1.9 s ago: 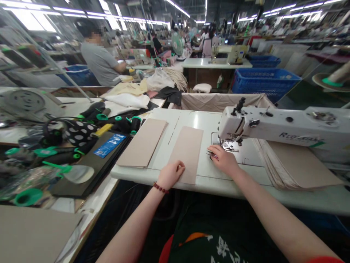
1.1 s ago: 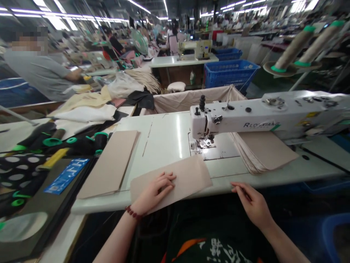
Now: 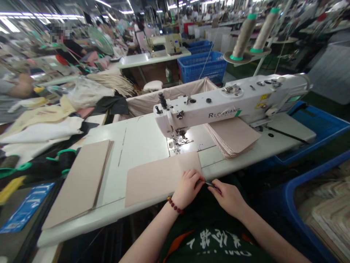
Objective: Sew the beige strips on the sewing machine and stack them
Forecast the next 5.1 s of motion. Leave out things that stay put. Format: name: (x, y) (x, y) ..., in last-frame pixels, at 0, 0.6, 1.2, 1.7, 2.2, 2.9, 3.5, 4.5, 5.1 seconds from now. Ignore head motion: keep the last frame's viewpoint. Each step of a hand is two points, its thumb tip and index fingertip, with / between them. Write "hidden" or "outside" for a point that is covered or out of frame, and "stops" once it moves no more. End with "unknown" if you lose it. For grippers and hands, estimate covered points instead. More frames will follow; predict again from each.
beige fabric strip: (163, 178) (163, 178) (167, 178) (151, 190) (82, 179) stops
beige fabric strip: (234, 134) (234, 134) (234, 134) (234, 134) (235, 135) (208, 163) (165, 207) (167, 185) (172, 182)
thread snips: (212, 187) (211, 186) (205, 185) (204, 181) (242, 154) (196, 206) hidden (180, 156) (182, 157)
left hand: (203, 182)/(204, 182) (204, 182)/(203, 183) (138, 182)/(140, 185) (133, 183)/(131, 187) (67, 181)/(64, 189) (176, 177)/(181, 164) (163, 186)/(162, 170) (172, 174)/(170, 156) (175, 167)/(172, 151)
right hand: (211, 188)/(215, 192) (209, 187)/(213, 192) (203, 187)/(198, 177) (205, 183)/(199, 171) (237, 159)/(233, 146) (197, 207)/(195, 205) (179, 156)/(169, 149) (185, 158)/(176, 150) (185, 157)/(176, 149)

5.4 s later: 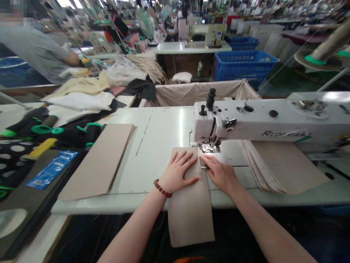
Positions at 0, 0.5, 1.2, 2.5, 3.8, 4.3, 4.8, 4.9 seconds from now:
beige fabric strip: (189, 194) (189, 191) (188, 173) (186, 141) hidden hidden (185, 127) (185, 128)
left hand: (197, 179)/(198, 158) (193, 171)/(195, 159) unknown

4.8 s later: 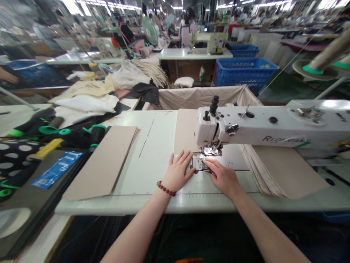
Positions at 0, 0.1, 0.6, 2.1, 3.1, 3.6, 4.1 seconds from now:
beige fabric strip: (188, 131) (188, 131) (188, 132) (186, 194) (186, 196) (110, 155) (105, 161)
thread snips: (209, 170) (210, 171) (210, 172) (246, 225) (235, 215) (300, 206) hidden
left hand: (194, 169)/(194, 154) (194, 169)/(193, 153) (195, 170)/(192, 153) (227, 214)/(230, 210) (182, 185)/(179, 169) (101, 149)/(96, 150) (109, 152)/(104, 145)
right hand: (213, 172)/(204, 161) (213, 172)/(204, 161) (213, 173)/(204, 162) (243, 226)/(244, 226) (235, 217)/(231, 204) (289, 211)/(286, 191) unknown

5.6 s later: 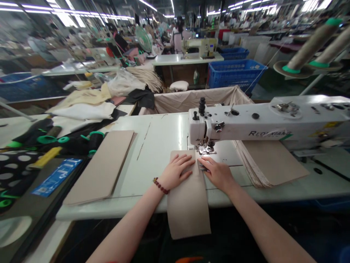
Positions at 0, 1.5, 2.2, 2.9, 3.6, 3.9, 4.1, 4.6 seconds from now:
beige fabric strip: (187, 192) (187, 185) (186, 166) (184, 150) (183, 139) (183, 135) (183, 132) (179, 143)

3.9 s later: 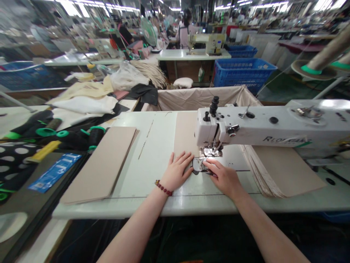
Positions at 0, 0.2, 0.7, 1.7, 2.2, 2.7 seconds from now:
beige fabric strip: (188, 134) (188, 132) (184, 143) (174, 168) (182, 193) (183, 194)
thread snips: (209, 170) (209, 170) (209, 170) (209, 171) (240, 198) (240, 219)
right hand: (212, 173)/(204, 163) (213, 173)/(204, 163) (213, 173)/(204, 163) (214, 174)/(205, 164) (235, 197)/(234, 197) (239, 224)/(241, 225)

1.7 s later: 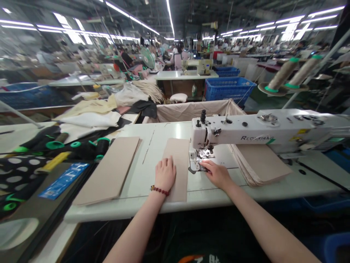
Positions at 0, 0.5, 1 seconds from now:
beige fabric strip: (175, 168) (183, 188) (184, 188)
thread snips: (204, 169) (230, 187) (232, 206)
left hand: (174, 165)/(174, 158) (179, 189)/(189, 183) (219, 203)/(220, 204)
right hand: (209, 171)/(200, 163) (226, 186)/(225, 187) (231, 210)/(233, 211)

